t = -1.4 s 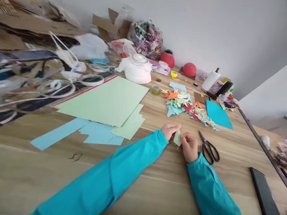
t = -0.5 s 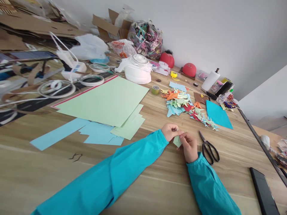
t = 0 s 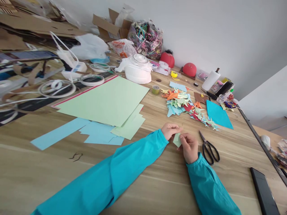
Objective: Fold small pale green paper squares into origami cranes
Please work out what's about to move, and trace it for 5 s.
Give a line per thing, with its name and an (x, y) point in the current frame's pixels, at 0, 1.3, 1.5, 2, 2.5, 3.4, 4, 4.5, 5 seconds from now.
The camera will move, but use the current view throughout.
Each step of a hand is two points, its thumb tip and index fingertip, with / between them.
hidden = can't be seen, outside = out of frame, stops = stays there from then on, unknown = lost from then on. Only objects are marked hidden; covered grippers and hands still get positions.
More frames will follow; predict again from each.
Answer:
small folded pale green paper: (177, 140) (177, 138) (177, 138) (177, 140) (177, 139) (179, 135) (183, 130) stops
left hand: (185, 128)/(179, 134) (183, 128)/(180, 132) (184, 129)/(181, 133) (185, 133)/(183, 133) (184, 133)/(181, 136) (182, 125)/(181, 131) (186, 137)/(184, 134) (185, 132)/(182, 132) (186, 136)/(184, 129)
right hand: (180, 135)/(178, 139) (178, 137)/(176, 148) (179, 137)/(176, 147) (179, 138)/(176, 147) (180, 137)/(176, 145) (176, 137)/(175, 137) (185, 133)/(184, 135) stops

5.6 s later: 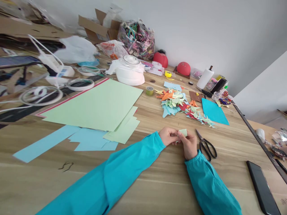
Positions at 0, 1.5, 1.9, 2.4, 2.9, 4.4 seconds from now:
left hand: (185, 139)/(181, 141) (186, 144)/(181, 147) (185, 135)/(181, 140) (185, 139)/(180, 142) (186, 141)/(180, 146) (186, 139)/(183, 144)
right hand: (180, 132)/(178, 135) (181, 130)/(178, 137) (180, 131)/(180, 144) (188, 128)/(182, 139) (180, 132)/(178, 139) (188, 128)/(179, 129)

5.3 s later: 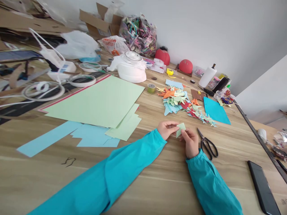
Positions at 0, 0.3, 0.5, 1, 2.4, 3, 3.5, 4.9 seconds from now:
small folded pale green paper: (180, 129) (180, 130) (179, 132) (179, 133) (180, 134) (181, 136) (180, 139) (181, 136)
left hand: (182, 128)/(180, 125) (182, 129)/(181, 124) (181, 129)/(181, 126) (180, 127)/(181, 125) (183, 129)/(182, 133) (184, 130)/(182, 135) (185, 135)/(180, 137) (183, 129)/(179, 133)
right hand: (182, 131)/(180, 131) (183, 130)/(183, 125) (183, 130)/(182, 128) (183, 131)/(183, 129) (184, 129)/(182, 131) (184, 129)/(183, 134) (183, 130)/(184, 136) (186, 129)/(185, 142)

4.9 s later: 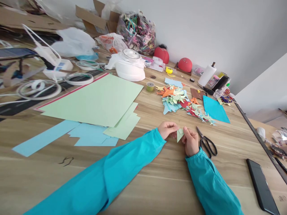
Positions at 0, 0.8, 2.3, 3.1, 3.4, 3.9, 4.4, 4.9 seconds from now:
left hand: (182, 128)/(179, 132) (181, 126)/(178, 131) (179, 124)/(179, 126) (180, 125)/(179, 123) (181, 125)/(180, 126) (182, 129)/(183, 128) (182, 126)/(177, 131) (180, 134)/(180, 131)
right hand: (185, 128)/(184, 141) (184, 128)/(182, 140) (178, 131)/(181, 131) (182, 128)/(183, 128) (184, 128)/(185, 128) (186, 127)/(187, 128) (186, 127)/(186, 128) (182, 128)/(184, 127)

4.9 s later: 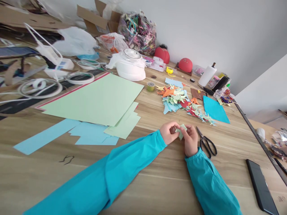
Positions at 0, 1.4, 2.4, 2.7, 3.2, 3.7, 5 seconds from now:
left hand: (180, 134)/(179, 130) (176, 129)/(179, 129) (181, 132)/(180, 128) (182, 129)/(180, 128) (180, 125)/(178, 126) (182, 131)/(180, 125) (181, 130)/(180, 121)
right hand: (182, 128)/(184, 127) (182, 132)/(180, 130) (186, 129)/(184, 126) (185, 128)/(183, 126) (182, 129)/(181, 125) (184, 128)/(182, 124) (182, 132)/(185, 121)

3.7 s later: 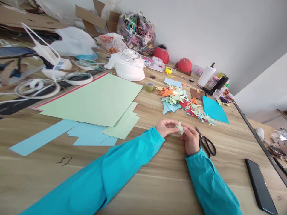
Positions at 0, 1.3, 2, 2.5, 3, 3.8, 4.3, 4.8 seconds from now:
small folded pale green paper: (180, 128) (179, 129) (179, 132) (177, 134) (178, 133) (175, 135) (174, 136) (175, 134)
left hand: (181, 131)/(179, 126) (180, 130)/(179, 121) (179, 130)/(178, 128) (180, 130)/(180, 129) (179, 129)/(178, 130) (177, 122)/(181, 124) (179, 126)/(181, 126) (178, 122)/(180, 124)
right hand: (184, 128)/(181, 124) (182, 133)/(184, 121) (180, 132)/(181, 128) (179, 130)/(181, 129) (179, 130)/(179, 131) (176, 132)/(177, 134) stops

